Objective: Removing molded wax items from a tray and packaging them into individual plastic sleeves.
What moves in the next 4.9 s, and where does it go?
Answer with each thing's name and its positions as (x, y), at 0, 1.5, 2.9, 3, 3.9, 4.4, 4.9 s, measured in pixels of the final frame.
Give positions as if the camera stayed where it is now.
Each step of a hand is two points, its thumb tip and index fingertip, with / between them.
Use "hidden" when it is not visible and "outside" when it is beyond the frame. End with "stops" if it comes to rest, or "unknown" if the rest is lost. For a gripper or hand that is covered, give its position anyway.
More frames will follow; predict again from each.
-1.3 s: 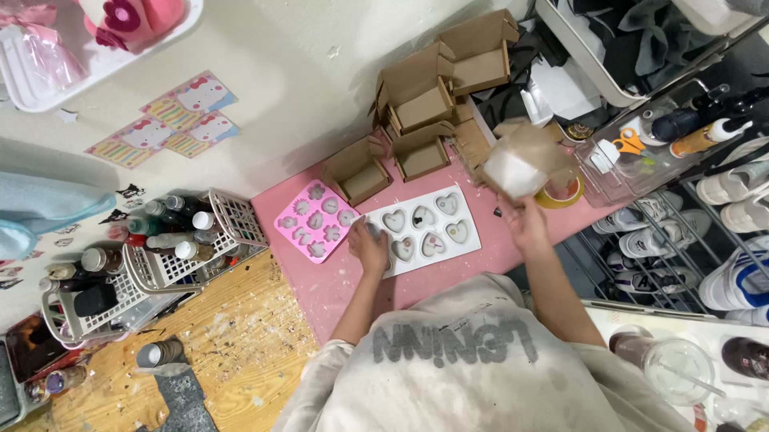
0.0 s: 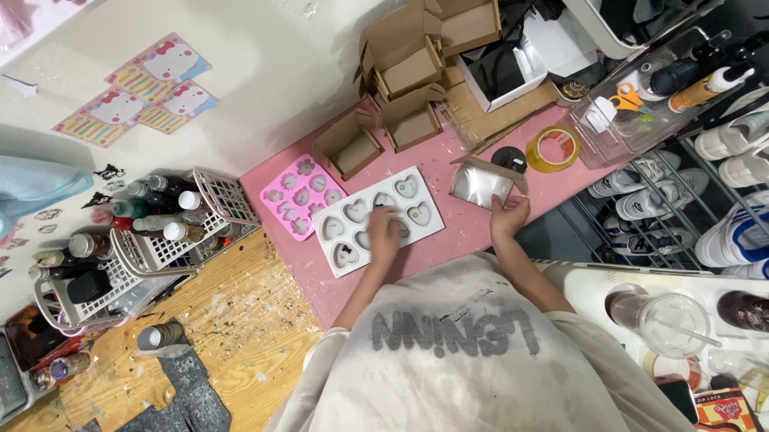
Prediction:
small cardboard box of plastic sleeves: (485, 184) (466, 187) stops
white heart mold tray: (377, 222) (359, 232) stops
clear plastic sleeve: hidden (414, 209) (416, 203) (421, 201) (426, 203) (454, 200) (453, 205)
left hand: (396, 220)/(394, 210) (389, 217)/(385, 213) (416, 211)/(419, 198) (419, 209)/(421, 201) (420, 212)/(410, 191) (420, 230)/(414, 213) (407, 246)/(400, 219)
right hand: (494, 195)/(511, 198) (440, 206)/(433, 209) (422, 223)/(420, 216) (421, 222)/(422, 215) (439, 205)/(432, 191) (455, 208)/(454, 202) (453, 209)/(452, 203)

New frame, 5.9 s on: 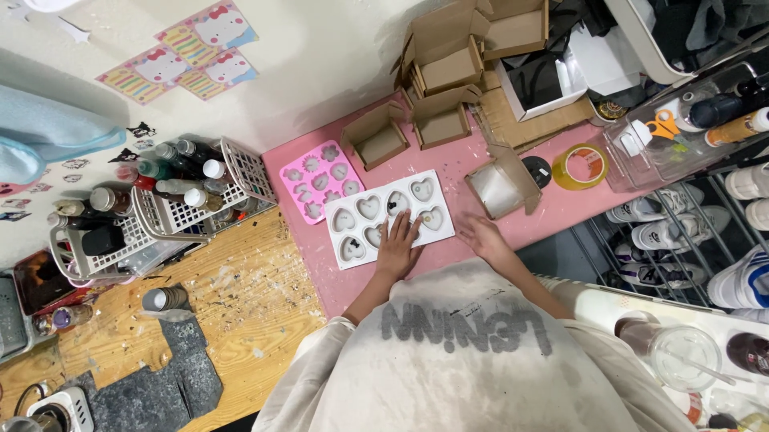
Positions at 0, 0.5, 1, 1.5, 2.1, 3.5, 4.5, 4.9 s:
left hand: (422, 247)/(420, 216) (422, 250)/(418, 220) (430, 236)/(426, 210) (439, 233)/(427, 203) (440, 232)/(431, 202) (437, 236)/(420, 201) (422, 223)/(424, 216) (408, 213)/(414, 203)
right hand: (470, 216)/(464, 213) (471, 230)/(472, 227) (438, 214)/(445, 212) (437, 213)/(440, 214) (435, 208)/(439, 211) (439, 217)/(436, 221) (426, 232)/(427, 219) (444, 213)/(444, 212)

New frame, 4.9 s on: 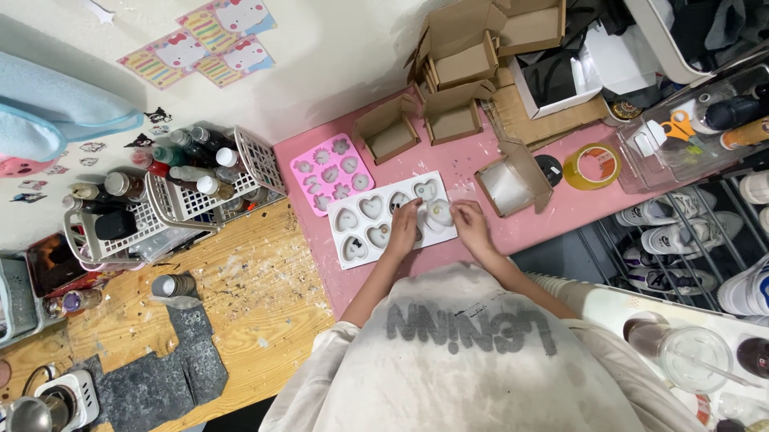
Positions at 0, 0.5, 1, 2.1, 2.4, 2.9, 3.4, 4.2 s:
left hand: (415, 209)/(421, 200) (435, 220)/(435, 202) (432, 212)/(428, 199) (451, 193)/(453, 186) (445, 188)/(447, 183) (437, 191)/(414, 167) (451, 211)/(447, 191) (451, 216)/(455, 191)
right hand: (451, 211)/(451, 209) (458, 201)/(449, 209) (467, 221)/(484, 207) (479, 207)/(478, 201) (472, 212)/(467, 204) (471, 199)/(477, 193) (454, 214)/(458, 205) (460, 216)/(460, 213)

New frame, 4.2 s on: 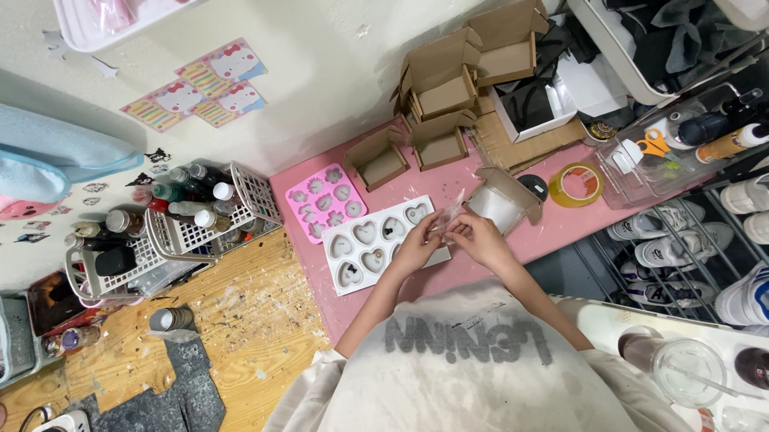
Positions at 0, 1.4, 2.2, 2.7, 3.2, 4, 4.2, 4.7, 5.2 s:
wax heart with yellow flower: hidden hidden hidden (428, 235) (454, 212) (433, 216) stops
clear plastic sleeve: (449, 216) (461, 211) (440, 219) (419, 220) (419, 222) (433, 220) stops
left hand: (443, 236)/(445, 212) (454, 230)/(458, 195) (430, 232)/(430, 225) (410, 231)/(407, 225) (414, 233)/(412, 229) (429, 230)/(429, 225) stops
right hand: (451, 236)/(451, 232) (466, 211)/(460, 200) (447, 221)/(444, 217) (433, 228)/(436, 215) (463, 214)/(462, 205) (445, 214)/(443, 208) (445, 213)/(440, 208) (442, 220)/(434, 217) (442, 218)/(441, 212)

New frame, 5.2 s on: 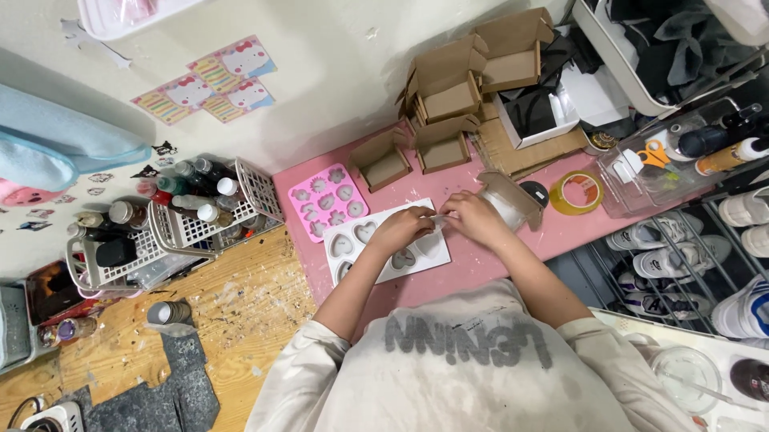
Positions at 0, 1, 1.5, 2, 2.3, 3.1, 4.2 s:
wax heart with yellow flower: (437, 221) (437, 221) (444, 221) (442, 222) (446, 218) (454, 234) (442, 191)
clear plastic sleeve: (437, 223) (437, 222) (444, 221) (442, 222) (446, 215) (455, 233) (443, 189)
left hand: (430, 233)/(431, 228) (430, 231)/(430, 227) (433, 233)/(436, 224) (435, 213)/(438, 208) (434, 203)/(436, 203) (442, 226)/(437, 215) (342, 252)/(331, 241)
right hand: (446, 220)/(445, 214) (442, 219)/(441, 216) (442, 238)/(440, 219) (453, 220)/(450, 216) (463, 205)/(462, 191) (465, 226)/(461, 223) (462, 184)/(459, 179)

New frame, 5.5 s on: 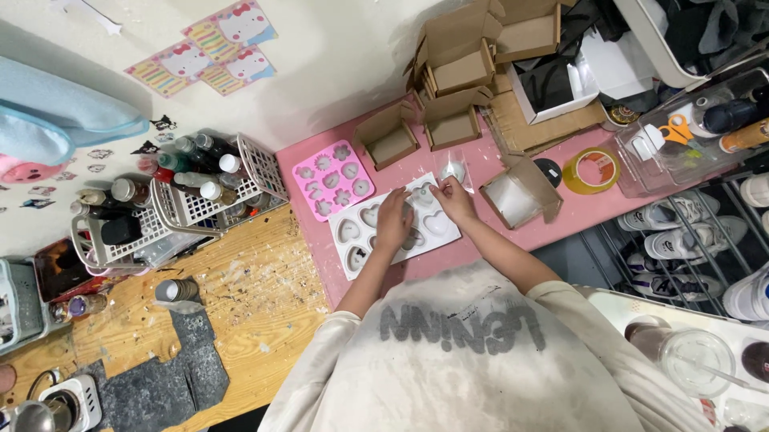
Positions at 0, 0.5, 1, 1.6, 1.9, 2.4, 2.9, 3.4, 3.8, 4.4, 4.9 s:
small cardboard box of plastic sleeves: (518, 197) (518, 197) (518, 197) (518, 197) (518, 197) (518, 197) (518, 197) (533, 187) (535, 191) stops
grey decorated wax heart: (423, 194) (423, 194) (423, 194) (427, 199) (427, 201) (427, 202) (425, 206) (405, 205) stops
left hand: (410, 211)/(408, 194) (426, 208)/(420, 183) (430, 211)/(419, 184) (432, 213)/(415, 187) (430, 213)/(417, 190) (431, 213)/(416, 188) (412, 208)/(414, 208) (396, 208)/(381, 195) (440, 217)/(439, 205) (520, 215)/(523, 216) (497, 199)/(504, 213)
right hand: (431, 189)/(442, 192) (435, 186)/(443, 189) (435, 186)/(439, 190) (430, 194)/(435, 182) (425, 203)/(430, 190) (431, 201)/(432, 197) (448, 200)/(444, 197) (514, 208)/(524, 187) (515, 208)/(520, 193) (535, 236)/(527, 219) (548, 204)/(549, 200)

